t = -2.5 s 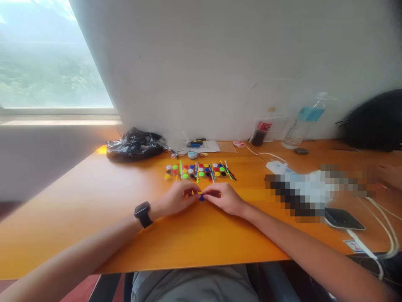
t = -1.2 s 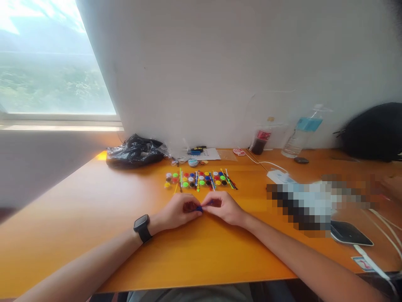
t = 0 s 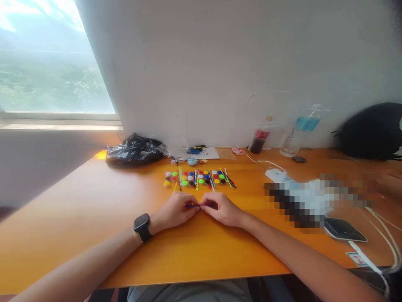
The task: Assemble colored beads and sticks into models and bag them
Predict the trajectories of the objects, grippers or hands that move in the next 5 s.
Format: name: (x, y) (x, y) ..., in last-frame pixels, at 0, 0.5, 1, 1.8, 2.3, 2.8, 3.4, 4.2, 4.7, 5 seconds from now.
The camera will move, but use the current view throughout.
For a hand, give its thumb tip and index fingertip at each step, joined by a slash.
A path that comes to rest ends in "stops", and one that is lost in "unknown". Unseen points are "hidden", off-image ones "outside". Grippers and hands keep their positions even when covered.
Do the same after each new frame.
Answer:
left hand: (198, 208)/(198, 210) (198, 210)/(196, 213) (197, 209)/(195, 212) (189, 206)/(201, 203) (197, 208)/(200, 207) (193, 195)/(197, 195) (164, 171)/(169, 170) (171, 178)/(170, 178) (170, 177)/(170, 178) (168, 176)/(169, 176)
right hand: (202, 207)/(203, 210) (201, 207)/(203, 211) (201, 204)/(203, 206) (207, 190)/(204, 196) (209, 187)/(205, 195) (213, 183)/(209, 191) (216, 178)/(213, 193) (211, 184)/(210, 197) (204, 204)/(200, 197) (202, 213)/(193, 208)

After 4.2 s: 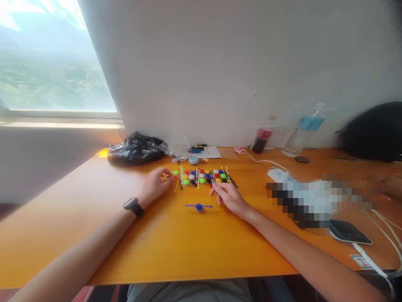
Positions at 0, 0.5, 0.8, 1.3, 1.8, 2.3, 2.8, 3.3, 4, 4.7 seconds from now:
blue arrow spinner with round base: (199, 207) (199, 207) (199, 207) (204, 201) (209, 195) (209, 194) (209, 194) (209, 193) (210, 194) (213, 193)
black arrow stick: (182, 183) (182, 183) (182, 183) hidden hidden hidden hidden hidden hidden (196, 192)
left hand: (172, 177)/(171, 177) (171, 176)/(171, 177) (170, 174)/(170, 175) (184, 184)/(186, 184) (195, 201)/(197, 204) (183, 187)/(183, 185) (180, 187)/(178, 191) (178, 187)/(177, 191) (177, 181)/(175, 185) (185, 196)/(185, 202)
right hand: (213, 183)/(211, 196) (205, 203)/(201, 196) (203, 212)/(194, 207) (206, 203)/(201, 204) (213, 195)/(210, 195) (211, 193)/(211, 195) (210, 194)/(211, 197) (209, 194)/(211, 198) (210, 194)/(209, 196) (207, 198)/(203, 185)

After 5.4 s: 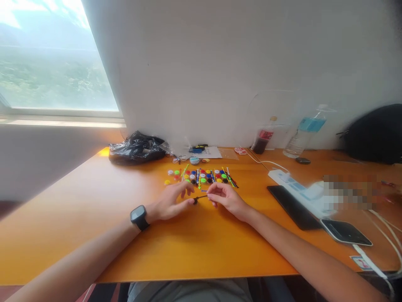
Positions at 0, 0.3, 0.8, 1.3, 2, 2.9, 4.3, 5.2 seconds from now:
black arrow stick: (200, 197) (199, 200) (196, 199) (197, 201) (198, 201) (198, 202) (200, 202) (200, 206)
left hand: (192, 200)/(191, 198) (195, 207)/(197, 204) (197, 202)/(198, 202) (198, 203)/(200, 205) (198, 203)/(199, 205) (197, 207)/(200, 205) (199, 204)/(199, 209) (196, 195)/(199, 190)
right hand: (207, 196)/(210, 196) (207, 197)/(210, 197) (207, 198)/(211, 198) (205, 202)/(208, 204) (207, 201)/(208, 204) (206, 204)/(207, 206) (206, 203)/(207, 206) (212, 184)/(214, 197)

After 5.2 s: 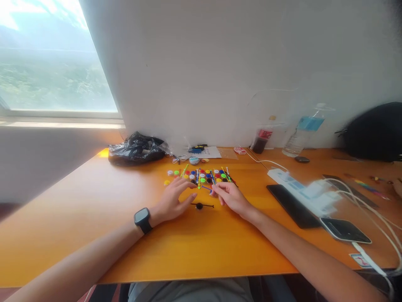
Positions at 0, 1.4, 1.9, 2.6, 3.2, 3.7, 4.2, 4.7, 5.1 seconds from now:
blue arrow spinner with round base: (212, 193) (212, 193) (216, 213) (220, 198) hidden hidden hidden hidden hidden
black round base bead: (199, 206) (200, 202) (195, 200) (195, 201) stops
black arrow stick: (200, 206) (199, 201) (195, 198) (197, 199) stops
left hand: (196, 195)/(199, 190) (199, 205)/(202, 197) (196, 202)/(196, 202) (194, 204)/(197, 203) (189, 185)/(193, 183) (166, 168)/(167, 167) (178, 180)/(180, 177) (175, 178)/(179, 177) unknown
right hand: (212, 184)/(214, 196) (209, 214)/(213, 210) (216, 218)/(215, 215) (212, 201)/(213, 203) (212, 188)/(210, 198) (211, 189)/(212, 199) (209, 194)/(211, 202) stops

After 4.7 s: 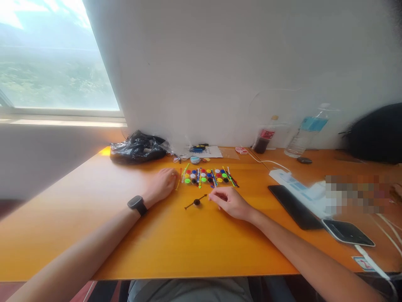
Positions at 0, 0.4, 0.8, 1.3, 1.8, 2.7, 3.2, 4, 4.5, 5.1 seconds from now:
right hand: (209, 195)/(212, 203) (209, 196)/(212, 204) (209, 197)/(211, 205) (208, 198)/(211, 205) (209, 199)/(211, 206) (208, 200)/(211, 207) (209, 201)/(211, 207) (208, 201)/(211, 208) stops

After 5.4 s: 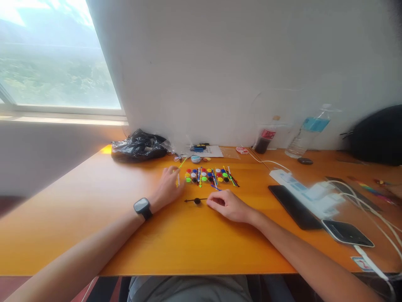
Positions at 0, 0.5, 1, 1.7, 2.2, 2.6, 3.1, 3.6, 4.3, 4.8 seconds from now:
blue arrow spinner with round base: hidden hidden hidden hidden (221, 193) (224, 196) (234, 196) (244, 195) stops
black round base bead: (197, 201) (197, 201) (197, 201) (208, 195) (213, 197) (219, 195) hidden hidden hidden hidden
black arrow stick: (197, 200) (197, 200) (197, 200) (207, 191) (211, 193) (216, 193) (226, 195) (237, 197) stops
green arrow stick: (182, 164) (182, 165) (173, 165) (173, 166) (173, 167) (173, 164) (204, 189) (202, 198) stops
green round base bead: (172, 171) (172, 171) (172, 171) hidden hidden hidden hidden (201, 200) stops
left hand: (184, 179)/(183, 175) (180, 174)/(181, 172) (166, 167)/(170, 166) (174, 173)/(177, 168) (171, 174)/(175, 169) (170, 170)/(172, 165) (198, 193)/(202, 190) (205, 202)/(206, 202) (203, 201)/(203, 202) (202, 201)/(204, 203)
right hand: (208, 203)/(211, 209) (208, 203)/(211, 209) (210, 200)/(211, 205) (209, 203)/(208, 206) (211, 198)/(212, 195) (217, 197)/(216, 199) (227, 192)/(229, 194) (209, 201)/(208, 202) (206, 199)/(203, 202) (206, 198)/(205, 201)

